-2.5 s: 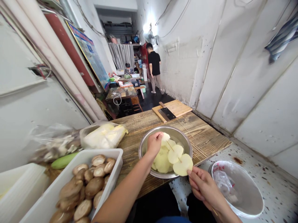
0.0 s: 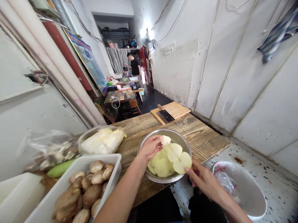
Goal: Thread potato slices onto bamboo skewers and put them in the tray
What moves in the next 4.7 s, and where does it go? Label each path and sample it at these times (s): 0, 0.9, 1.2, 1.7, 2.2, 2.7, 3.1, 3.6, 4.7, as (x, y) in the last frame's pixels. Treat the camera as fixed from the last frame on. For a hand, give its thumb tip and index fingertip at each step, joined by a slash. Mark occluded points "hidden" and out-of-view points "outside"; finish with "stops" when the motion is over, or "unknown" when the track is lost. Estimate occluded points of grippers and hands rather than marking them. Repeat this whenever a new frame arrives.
bamboo skewer with potato slices: (179, 159) (172, 161) (173, 154) (175, 145) (174, 146) (171, 154) (175, 154) (173, 150) (167, 154)
small potato slice: (166, 140) (162, 140) (164, 139) (166, 140) (166, 139) (160, 136) (163, 135) stops
left hand: (164, 137)/(163, 138) (162, 135)/(162, 138) (164, 134)/(164, 137) (163, 137)/(163, 137) (164, 137)/(164, 137) (157, 132)/(158, 132) (160, 132)/(161, 131) (159, 130)/(161, 130) (168, 136)/(167, 135)
right hand: (186, 168)/(186, 168) (171, 152)/(179, 137) (173, 146)/(172, 139) (174, 144)/(170, 144) (173, 143)/(168, 144) (181, 156)/(182, 143) (188, 173)/(182, 171) (184, 169)/(178, 166) (170, 172)/(168, 178)

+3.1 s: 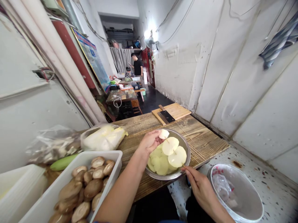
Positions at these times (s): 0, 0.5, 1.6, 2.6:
bamboo skewer with potato slices: (175, 152) (173, 149) (167, 152) (168, 146)
small potato slice: (163, 134) (164, 133) (163, 133) (166, 128)
left hand: (161, 132)/(162, 130) (160, 129)/(162, 129) (169, 135)/(168, 134) (172, 149)/(174, 147)
right hand: (187, 171)/(180, 169) (183, 167)/(178, 164) (169, 169)/(167, 175) (169, 163)/(166, 168)

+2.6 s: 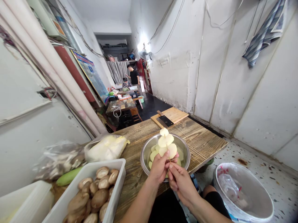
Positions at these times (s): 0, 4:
right hand: (169, 164)/(167, 169) (206, 150)/(202, 149)

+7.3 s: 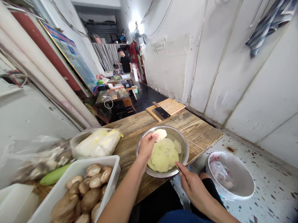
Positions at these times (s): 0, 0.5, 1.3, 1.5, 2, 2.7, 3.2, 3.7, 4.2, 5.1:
bamboo skewer: (175, 162) (186, 178) (186, 176) (186, 176) (185, 169) (182, 166) (175, 157) (173, 165) (171, 164) (192, 140)
large potato slice: (160, 134) (169, 137) (170, 139) (170, 139) (168, 138) (168, 135) (158, 130) (163, 134) (159, 134) (191, 136)
left hand: (159, 135)/(159, 135) (166, 137)/(167, 136) (169, 135)/(168, 137) (168, 135)/(168, 136) (165, 135)/(165, 134) (164, 132)/(165, 131) (155, 129)/(155, 128) (162, 130)/(165, 129) (152, 122)/(162, 122) unknown
right hand: (180, 173)/(174, 163) (177, 158)/(171, 154) (175, 154)/(170, 146) (175, 154)/(169, 146) (174, 152)/(171, 155) (173, 148)/(170, 151) (176, 157)/(172, 159) (174, 167)/(171, 172) (175, 169)/(170, 175) (194, 150)/(189, 148)

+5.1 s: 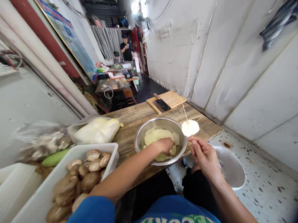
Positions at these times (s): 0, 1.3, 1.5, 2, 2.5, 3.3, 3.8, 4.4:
bamboo skewer: (190, 132) (180, 145) (179, 144) (179, 144) (178, 143) (175, 140) stops
large potato slice: (190, 128) (180, 146) (181, 146) (180, 145) (179, 144) (175, 139) (174, 142) (174, 142)
right hand: (193, 141)/(187, 140) (189, 157)/(183, 154) (188, 156)/(182, 154) (188, 155)/(182, 153) (186, 154)/(180, 152) (181, 150)/(175, 146) (180, 153)/(176, 149) (180, 153)/(176, 148)

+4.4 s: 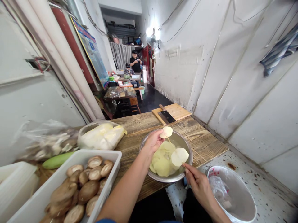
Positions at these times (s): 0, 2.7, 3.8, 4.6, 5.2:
bamboo skewer: (179, 155) (198, 150) (181, 160) (193, 153) (196, 154)
large potato slice: (180, 157) (200, 154) (182, 162) (195, 156) (198, 157)
oval potato slice: (166, 132) (195, 139) (175, 150) (188, 143) (191, 144)
pale potato slice: hidden hidden (162, 132) (164, 144) hidden
left hand: (162, 131)/(163, 130) (176, 146)/(175, 144) (164, 135)/(162, 134) (165, 138)/(165, 141) (180, 157)/(179, 154)
right hand: (186, 170)/(181, 164) (205, 167)/(197, 165) (191, 172)/(186, 177) (202, 168)/(195, 167) (206, 170)/(200, 168)

